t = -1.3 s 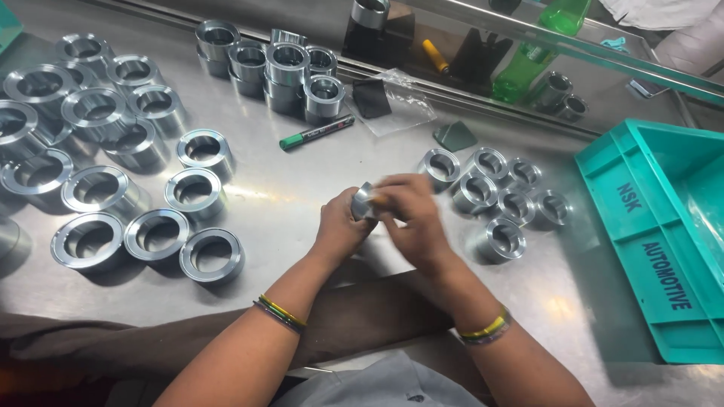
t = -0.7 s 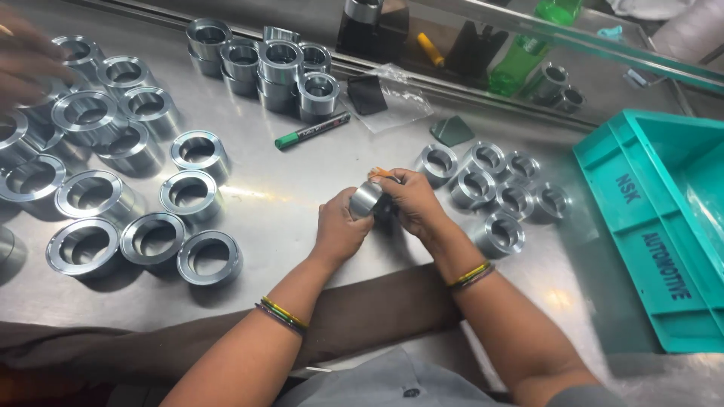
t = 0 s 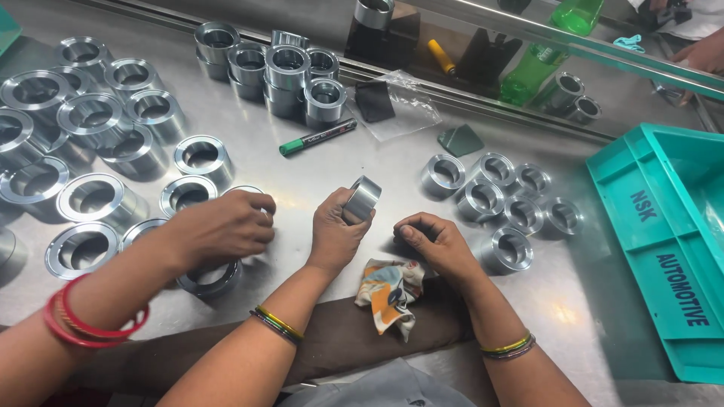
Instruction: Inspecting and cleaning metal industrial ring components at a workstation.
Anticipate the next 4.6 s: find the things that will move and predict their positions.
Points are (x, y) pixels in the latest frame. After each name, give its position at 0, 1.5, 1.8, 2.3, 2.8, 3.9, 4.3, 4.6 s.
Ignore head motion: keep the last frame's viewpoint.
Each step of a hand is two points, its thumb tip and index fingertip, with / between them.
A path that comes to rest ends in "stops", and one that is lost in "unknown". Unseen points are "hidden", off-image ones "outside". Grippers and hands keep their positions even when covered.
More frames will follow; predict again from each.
shiny metal ring: (361, 199) (368, 204) (372, 211) (366, 213) (366, 220) (381, 220) stops
dark green scouring pad: (460, 140) (440, 150) (380, 194) hidden hidden hidden hidden hidden
left hand: (374, 212)/(368, 203) (365, 220)/(368, 201) (368, 224)/(373, 212) (368, 223)/(370, 209) (375, 228)/(378, 206) (374, 235)/(379, 215) (382, 230)/(380, 205) (379, 237)/(381, 207)
right hand: (404, 231)/(397, 231) (455, 118)/(437, 114) (369, 148)/(362, 157) (356, 170)/(352, 167) (360, 180)/(359, 171) (363, 178)/(363, 179) (349, 185)/(352, 179) (354, 180)/(361, 168)

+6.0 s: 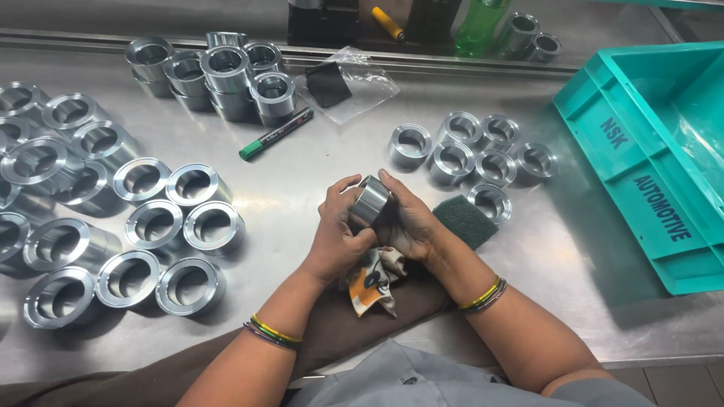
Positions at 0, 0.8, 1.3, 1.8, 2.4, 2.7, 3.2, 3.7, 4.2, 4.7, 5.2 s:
shiny metal ring: (370, 201) (340, 195) (354, 207) (350, 207) (347, 210) (350, 208) (356, 204) (355, 207) (350, 197) (344, 185) (368, 200)
dark green scouring pad: (464, 223) (446, 228) (388, 188) (363, 218) hidden hidden hidden hidden hidden (401, 223) (401, 223)
left hand: (369, 236)/(371, 195) (356, 214)/(353, 195) (355, 227)/(355, 196) (356, 224)/(353, 199) (359, 216)/(356, 192) (361, 213)/(353, 187) (361, 220)/(350, 190) (359, 221)/(352, 190) (366, 215)/(363, 189) (356, 207)/(349, 178) (365, 233)/(370, 201)
right hand: (382, 175)/(360, 186) (440, 235)/(455, 192) (394, 172)/(383, 167) (336, 174)/(323, 162) (337, 184)/(326, 154) (334, 178)/(322, 155) (337, 175)/(331, 164) (334, 170)/(321, 149) (324, 203)/(308, 174) (391, 181)/(396, 174) (376, 171)/(355, 179)

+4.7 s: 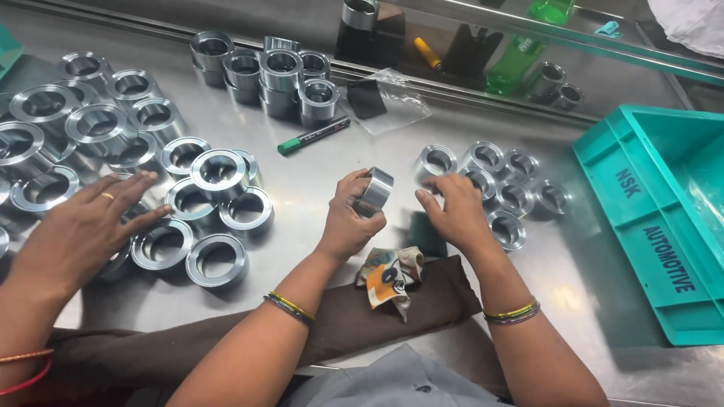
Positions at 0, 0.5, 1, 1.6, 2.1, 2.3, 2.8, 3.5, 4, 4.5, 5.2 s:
shiny metal ring: (374, 190) (397, 206) (393, 205) (390, 201) (392, 205) (385, 202) (372, 194) (485, 176) (494, 175) stops
shiny metal ring: (218, 174) (218, 174) (218, 174) (218, 174) (218, 174) (218, 174) (218, 174) (218, 174) (241, 173) (261, 153) (321, 156)
patterned cloth rag: (390, 277) (390, 277) (390, 277) (390, 277) (390, 277) (390, 277) (390, 277) (390, 277) (390, 277) (392, 254) (394, 224)
left hand: (381, 213)/(379, 185) (388, 238)/(397, 208) (386, 234)/(393, 197) (385, 228)/(387, 191) (384, 230)/(389, 192) (388, 227)/(389, 190) (358, 191)/(365, 190) (366, 186)/(362, 185) (258, 183)/(236, 181) (274, 148)/(266, 152) (334, 176)/(327, 154)
right hand: (418, 193)/(422, 188) (408, 181)/(384, 187) (414, 181)/(379, 197) (403, 196)/(384, 189) (408, 193)/(387, 186) (398, 204)/(387, 181) (396, 200)/(376, 200) (461, 192)/(476, 182) (448, 188)/(454, 172) (332, 326)/(332, 279) (372, 198)/(377, 193)

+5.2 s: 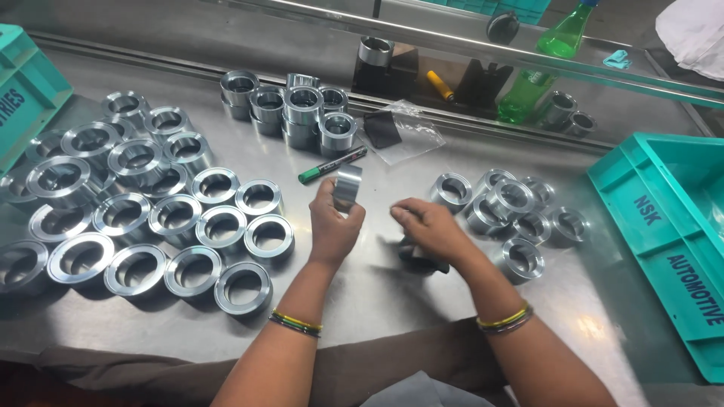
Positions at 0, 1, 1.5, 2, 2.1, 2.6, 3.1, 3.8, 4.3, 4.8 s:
shiny metal ring: (347, 187) (397, 209) (397, 214) (397, 216) (394, 214) (384, 210) (369, 209) (407, 249) hidden hidden
patterned cloth rag: (416, 251) (412, 267) (421, 270) (417, 272) (419, 268) (431, 277) stops
dark green scouring pad: (428, 261) (428, 261) (428, 261) (428, 261) (428, 261) (428, 261) (433, 263) (422, 233) hidden hidden
left hand: (357, 205)/(350, 183) (406, 237)/(399, 210) (406, 240)/(397, 197) (398, 243)/(397, 204) (398, 245)/(397, 206) (392, 232)/(389, 196) (386, 225)/(381, 208) (400, 270)/(409, 238) (404, 261)/(410, 231) (400, 264)/(402, 237)
right hand: (394, 225)/(398, 220) (391, 238)/(403, 189) (397, 236)/(407, 194) (407, 219)/(398, 195) (414, 213)/(394, 202) (428, 205)/(417, 205) (423, 268)/(426, 246) (416, 199)/(409, 218) (370, 225)/(362, 203) (382, 230)/(377, 207)

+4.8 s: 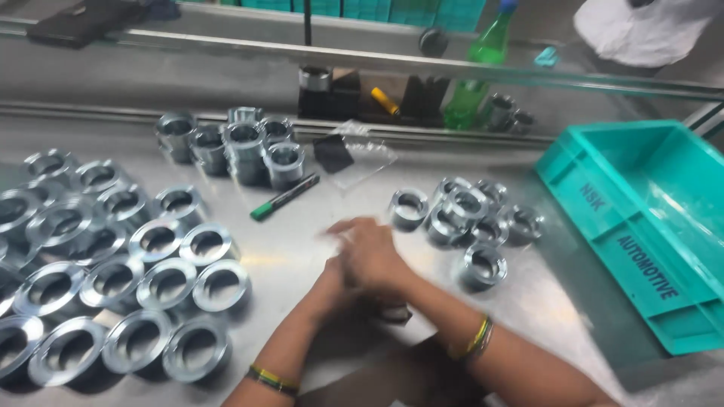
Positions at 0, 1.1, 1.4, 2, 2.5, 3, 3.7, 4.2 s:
shiny metal ring: hidden hidden hidden (352, 262) (355, 253) (360, 247) (357, 246) (363, 257)
dark green scouring pad: hidden hidden hidden hidden (381, 245) (392, 228) (386, 242) (387, 238)
left hand: (368, 281)/(368, 253) (371, 279)/(365, 252) (368, 281)/(366, 251) (363, 280)/(362, 246) (361, 274)/(363, 240) (370, 275)/(364, 238) (365, 269)/(361, 230) (364, 279)/(363, 251)
right hand: (347, 248)/(339, 226) (343, 255)/(331, 213) (344, 265)/(329, 219) (352, 261)/(333, 220) (391, 216)/(378, 197) (360, 259)/(355, 223) (382, 235)/(380, 214) (395, 245)/(392, 226)

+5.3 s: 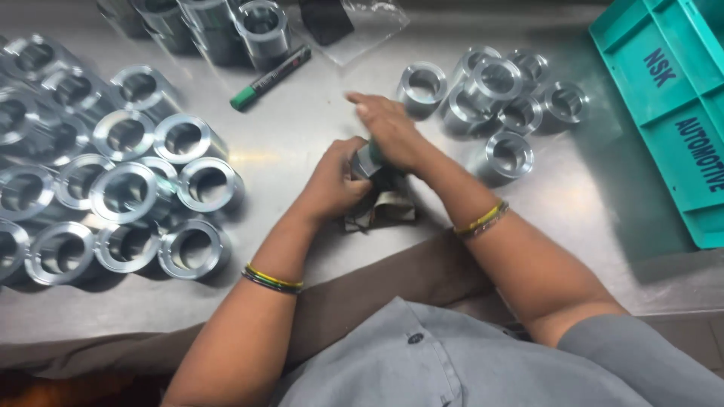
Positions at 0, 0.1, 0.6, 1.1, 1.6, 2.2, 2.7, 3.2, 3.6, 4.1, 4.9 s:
shiny metal ring: (364, 161) (361, 163) (371, 161) hidden hidden (364, 148) (366, 136) (361, 139) (348, 137) (375, 163) (368, 155)
dark green scouring pad: (379, 162) (374, 167) (389, 167) hidden hidden (396, 160) (395, 166) (393, 174) (398, 181) (425, 153) (419, 167)
left hand: (369, 180)/(371, 159) (368, 177)/(371, 147) (368, 180)/(369, 147) (367, 164)/(369, 140) (377, 172)/(370, 141) (369, 170)/(367, 136) (369, 167)/(369, 132) (370, 163)/(366, 124) (362, 163)/(354, 129) (371, 184)/(375, 152) (380, 174)/(374, 149)
right hand: (357, 112)/(344, 93) (352, 118)/(340, 96) (357, 128)/(342, 96) (341, 130)/(332, 109) (343, 130)/(329, 102) (390, 103)/(382, 109) (365, 138)/(366, 105) (386, 131)/(377, 114) (398, 207)/(380, 162) (416, 116)/(409, 132) (405, 127)/(403, 146)

